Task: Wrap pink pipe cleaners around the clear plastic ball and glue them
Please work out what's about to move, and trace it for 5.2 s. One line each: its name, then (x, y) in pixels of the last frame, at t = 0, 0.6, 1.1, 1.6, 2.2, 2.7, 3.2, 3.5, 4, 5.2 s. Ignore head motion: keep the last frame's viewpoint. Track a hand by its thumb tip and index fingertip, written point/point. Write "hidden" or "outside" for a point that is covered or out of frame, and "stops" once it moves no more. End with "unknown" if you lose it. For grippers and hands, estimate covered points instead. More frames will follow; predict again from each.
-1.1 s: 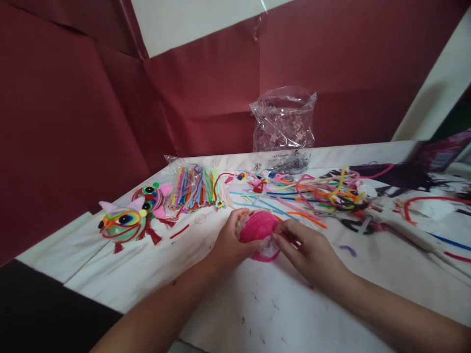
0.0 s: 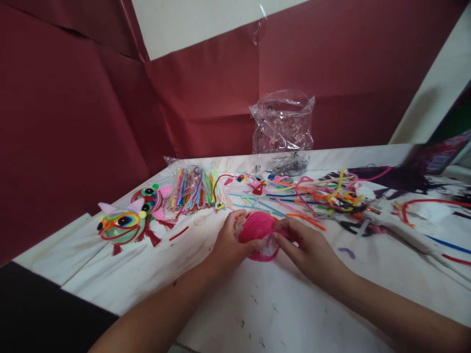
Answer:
clear plastic ball wrapped in pink pipe cleaners: (258, 236) (259, 237) (260, 241) (255, 232) (253, 230) (254, 232) (252, 231) (251, 232) (248, 225) (250, 226)
left hand: (265, 244)/(248, 215) (264, 244)/(248, 215) (267, 250)/(251, 218) (253, 230)/(243, 212) (252, 229)/(240, 210) (263, 244)/(244, 209) (257, 236)/(241, 211) (257, 238)/(241, 211) (250, 236)/(241, 207) (254, 229)/(240, 204)
right hand: (275, 233)/(276, 239) (276, 231)/(278, 242) (282, 236)/(273, 244) (285, 224)/(276, 219) (280, 240)/(272, 242) (277, 237)/(272, 238) (279, 231)/(275, 237) (279, 232)/(279, 242) (280, 228)/(275, 227) outside

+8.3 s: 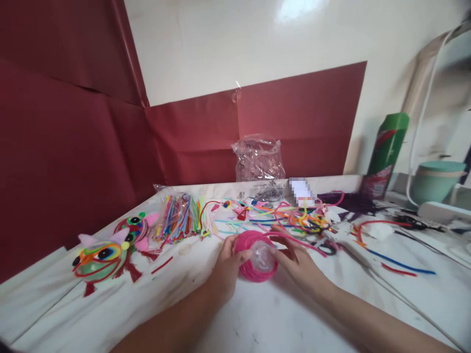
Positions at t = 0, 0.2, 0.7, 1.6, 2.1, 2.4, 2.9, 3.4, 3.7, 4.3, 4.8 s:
left hand: (250, 247)/(244, 235) (255, 256)/(245, 235) (256, 258)/(241, 234) (242, 242)/(237, 234) (250, 248)/(241, 237) (253, 250)/(243, 242) (245, 239)/(247, 242) (260, 257)/(245, 237) (253, 247)/(242, 235) (244, 240)/(251, 240) (243, 239)/(254, 238)
right hand: (269, 246)/(266, 231) (265, 255)/(262, 236) (271, 256)/(267, 254) (277, 252)/(278, 257) (267, 266)/(264, 254) (266, 266)/(265, 255) (268, 263)/(263, 254) (271, 255)/(268, 247) (270, 257)/(269, 253) (275, 246)/(271, 246) (275, 259)/(263, 253)

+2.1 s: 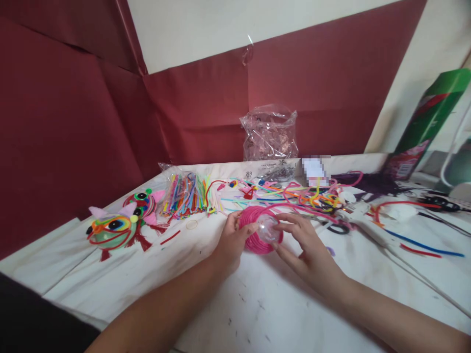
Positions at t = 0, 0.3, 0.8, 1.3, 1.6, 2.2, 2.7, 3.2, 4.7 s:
clear plastic ball wrapped in pink pipe cleaners: (260, 229) (264, 235) (262, 234) (263, 227) (262, 228) (262, 229) (261, 230) (256, 223) (244, 213)
left hand: (257, 223)/(248, 213) (261, 225)/(250, 218) (253, 215)/(253, 219) (268, 233)/(251, 214) (261, 223)/(249, 212) (252, 216)/(258, 217) (251, 215)/(261, 215) (257, 224)/(246, 205) (233, 204)/(242, 202)
right hand: (275, 241)/(272, 229) (274, 241)/(274, 231) (276, 239)/(271, 230) (280, 231)/(277, 223) (279, 233)/(277, 229) (285, 222)/(280, 223) (284, 235)/(272, 228) (292, 217)/(287, 211) unknown

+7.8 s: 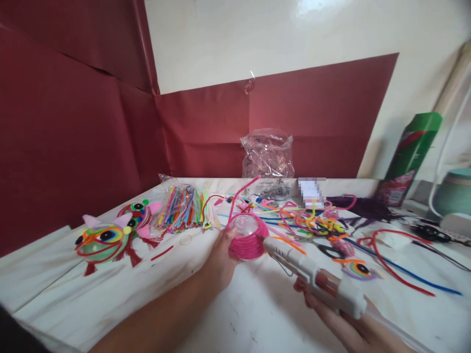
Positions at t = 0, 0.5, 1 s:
right hand: (306, 294)/(300, 297) (318, 295)/(305, 304) (311, 289)/(310, 303)

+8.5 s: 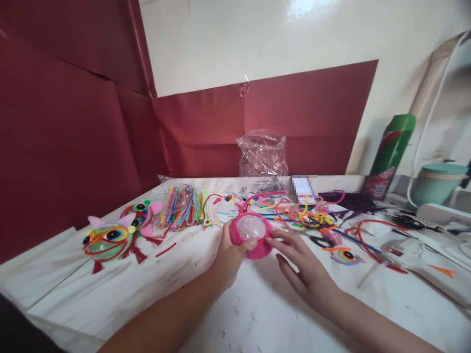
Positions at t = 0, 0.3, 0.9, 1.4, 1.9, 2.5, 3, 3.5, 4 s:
clear plastic ball wrapped in pink pipe cleaners: (252, 235) (258, 240) (263, 243) (264, 241) (274, 239) (272, 245) (269, 245) (268, 246) (268, 249)
left hand: (256, 239)/(241, 220) (265, 250)/(246, 220) (244, 227)/(249, 222) (272, 264)/(250, 222) (250, 235)/(249, 222) (267, 256)/(256, 225) (262, 247)/(254, 226) (269, 260)/(255, 226) (268, 260)/(256, 230)
right hand: (283, 255)/(267, 240) (275, 246)/(278, 224) (281, 239)/(271, 225) (276, 247)/(270, 225) (290, 229)/(271, 221) (291, 230)/(266, 232) (279, 242)/(270, 231) (269, 260)/(275, 224) (266, 265)/(273, 225)

